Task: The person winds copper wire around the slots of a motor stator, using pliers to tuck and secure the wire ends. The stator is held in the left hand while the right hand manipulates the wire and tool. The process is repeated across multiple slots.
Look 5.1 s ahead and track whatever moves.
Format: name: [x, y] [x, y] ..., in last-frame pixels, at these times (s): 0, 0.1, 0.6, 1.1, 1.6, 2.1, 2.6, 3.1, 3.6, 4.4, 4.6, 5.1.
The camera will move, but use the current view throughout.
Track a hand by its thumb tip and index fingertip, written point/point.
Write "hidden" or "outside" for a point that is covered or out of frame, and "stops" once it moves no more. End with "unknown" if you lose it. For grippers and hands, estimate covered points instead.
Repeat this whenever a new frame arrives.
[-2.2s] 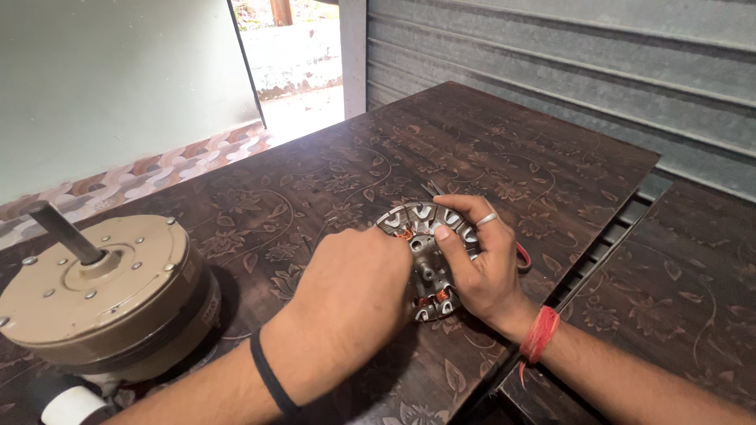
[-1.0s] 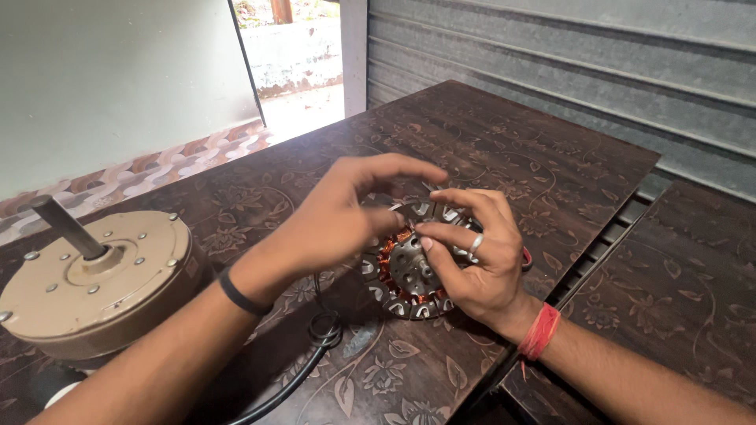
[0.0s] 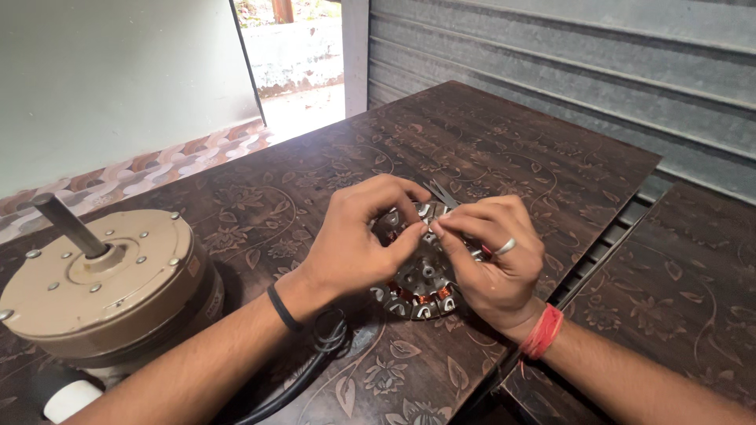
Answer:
thin copper wire strand: [430, 226] [429, 222] [441, 212] [438, 206] [438, 212] [439, 212] [442, 210] [440, 209] [432, 212] [432, 205] [438, 204] [432, 215]
left hand: [417, 227]/[410, 225] [414, 227]/[407, 212] [407, 223]/[421, 202] [396, 220]/[415, 207] [401, 224]/[418, 217] [410, 228]/[419, 220] [422, 219]/[429, 198] [414, 218]/[431, 207] [387, 208]/[410, 192] [399, 201]/[414, 199] [407, 200]/[420, 201] [396, 183]/[421, 208]
right hand: [439, 228]/[447, 220] [436, 227]/[441, 216] [463, 224]/[459, 213] [451, 211]/[454, 193] [448, 212]/[459, 205] [449, 212]/[464, 207] [449, 214]/[462, 209] [447, 212]/[461, 206] [439, 220]/[440, 209] [441, 217]/[440, 201] [446, 215]/[447, 201] [440, 224]/[440, 208]

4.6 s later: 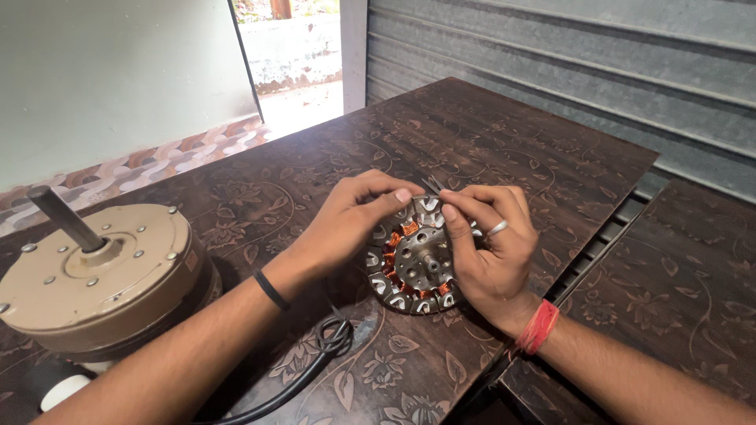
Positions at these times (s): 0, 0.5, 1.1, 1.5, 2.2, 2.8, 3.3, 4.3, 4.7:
thin copper wire strand: [437, 197] [431, 208] [410, 206] [410, 223] [419, 227] [422, 227] [438, 218] [444, 224] [419, 265]
left hand: [405, 194]/[418, 195] [394, 176]/[420, 202] [394, 176]/[418, 199] [390, 180]/[416, 202] [383, 177]/[415, 204] [416, 213]/[426, 210] [416, 214]/[425, 204] [419, 217]/[424, 223] [420, 220]/[416, 224]
right hand: [445, 208]/[446, 195] [438, 218]/[438, 201] [417, 218]/[415, 204] [416, 225]/[421, 216] [426, 230]/[430, 223] [438, 233]/[433, 220] [444, 218]/[451, 213] [461, 215]/[456, 230] [428, 271]/[433, 274]

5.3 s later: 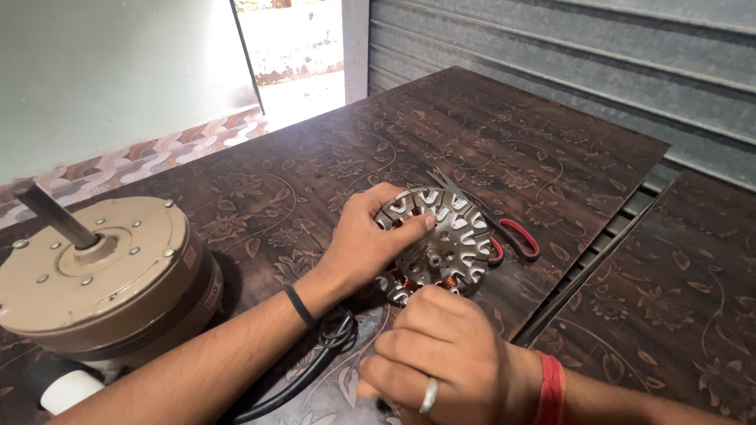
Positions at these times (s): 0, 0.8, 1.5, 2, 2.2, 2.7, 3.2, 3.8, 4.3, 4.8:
thin copper wire strand: [396, 301] [432, 229] [430, 244] [430, 242] [436, 233] [434, 228] [439, 209] [438, 216] [443, 223] [428, 254]
left hand: [428, 223]/[418, 217] [425, 216]/[416, 179] [423, 216]/[414, 184] [427, 217]/[428, 196] [428, 216]/[428, 193] [432, 215]/[432, 191] [432, 212]/[423, 177] [434, 213]/[438, 178] stops
right hand: [349, 382]/[367, 366] [446, 209]/[449, 185] [440, 216]/[440, 177] [437, 215]/[441, 186] [467, 218]/[459, 180] [443, 223]/[447, 210] [440, 212]/[451, 205] [443, 215]/[449, 211] [448, 225]/[451, 218] [443, 274]/[429, 269]

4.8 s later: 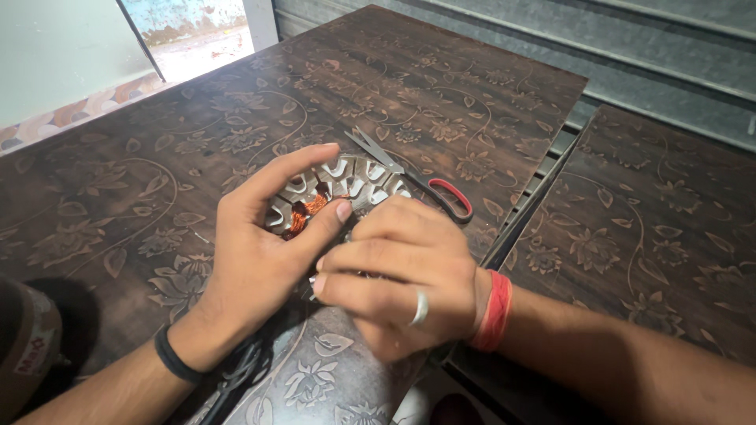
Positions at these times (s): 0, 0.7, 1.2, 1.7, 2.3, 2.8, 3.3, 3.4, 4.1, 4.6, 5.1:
thin copper wire strand: [325, 260] [353, 166] [366, 160] [365, 167] [337, 200] [347, 170] [359, 164] [356, 166] [352, 194] [344, 197] [336, 183]
left hand: [342, 209]/[335, 152] [349, 217]/[339, 150] [340, 199]/[338, 151] [338, 201]/[328, 133] [340, 195]/[320, 132] [343, 197]/[319, 132] [335, 204]/[334, 147] [329, 213]/[340, 162] [322, 234]/[340, 176] [302, 205]/[316, 163] [302, 181]/[309, 157]
right hand: [352, 280]/[323, 286] [362, 167]/[378, 160] [371, 167]/[379, 153] [373, 171]/[377, 146] [354, 209]/[337, 192] [354, 177]/[346, 154] [367, 155]/[379, 149] [365, 157]/[377, 152] [368, 202]/[361, 185] [367, 202]/[354, 191] [361, 199]/[349, 184]

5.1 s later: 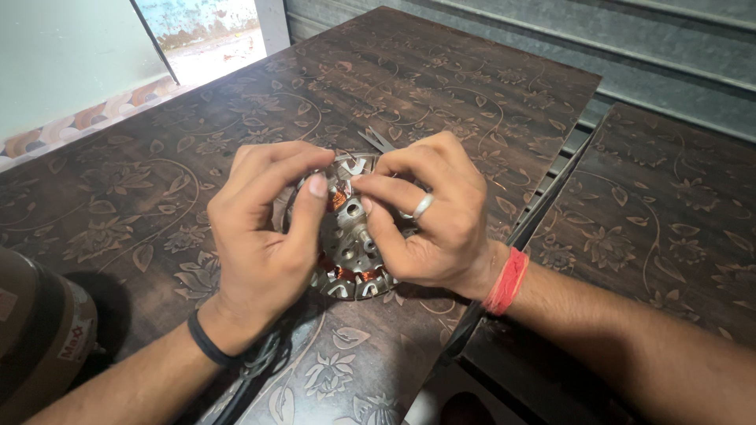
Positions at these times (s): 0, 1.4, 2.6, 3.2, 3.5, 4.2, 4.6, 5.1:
thin copper wire strand: [351, 179] [367, 177] [371, 166] [376, 172] [370, 168] [362, 203] [327, 247] [302, 294]
left hand: [318, 178]/[325, 154] [334, 186]/[338, 154] [327, 183]/[350, 169] [327, 184]/[344, 199] [330, 184]/[338, 204] [354, 197]/[349, 203] [349, 193]/[347, 201] [348, 191]/[349, 190]
right hand: [374, 195]/[363, 181] [381, 183]/[374, 166] [380, 148]/[379, 143] [388, 161]/[396, 169] [380, 157]/[390, 164] [370, 200]/[383, 211] [334, 255]/[334, 247] outside/[290, 401]

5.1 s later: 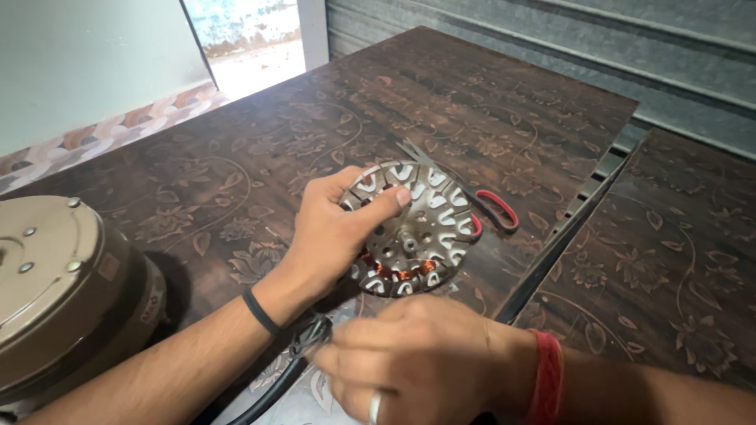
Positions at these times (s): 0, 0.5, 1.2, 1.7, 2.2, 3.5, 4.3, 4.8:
thin copper wire strand: [360, 283] [426, 211] [410, 219] [419, 228] [409, 210] [388, 285] [465, 165] [403, 201]
left hand: [402, 195]/[400, 195] [408, 199]/[413, 196] [389, 189]/[388, 196] [403, 200]/[404, 202] [403, 200]/[411, 198] [381, 225]/[415, 203] [370, 222]/[411, 167] [369, 220]/[410, 135]
right hand: [365, 411]/[349, 377] [463, 182]/[450, 187] [412, 194]/[404, 190] [439, 185]/[422, 176] [414, 212]/[413, 191] [356, 422]/[361, 383] [480, 128]/[494, 137] [413, 210]/[418, 192]

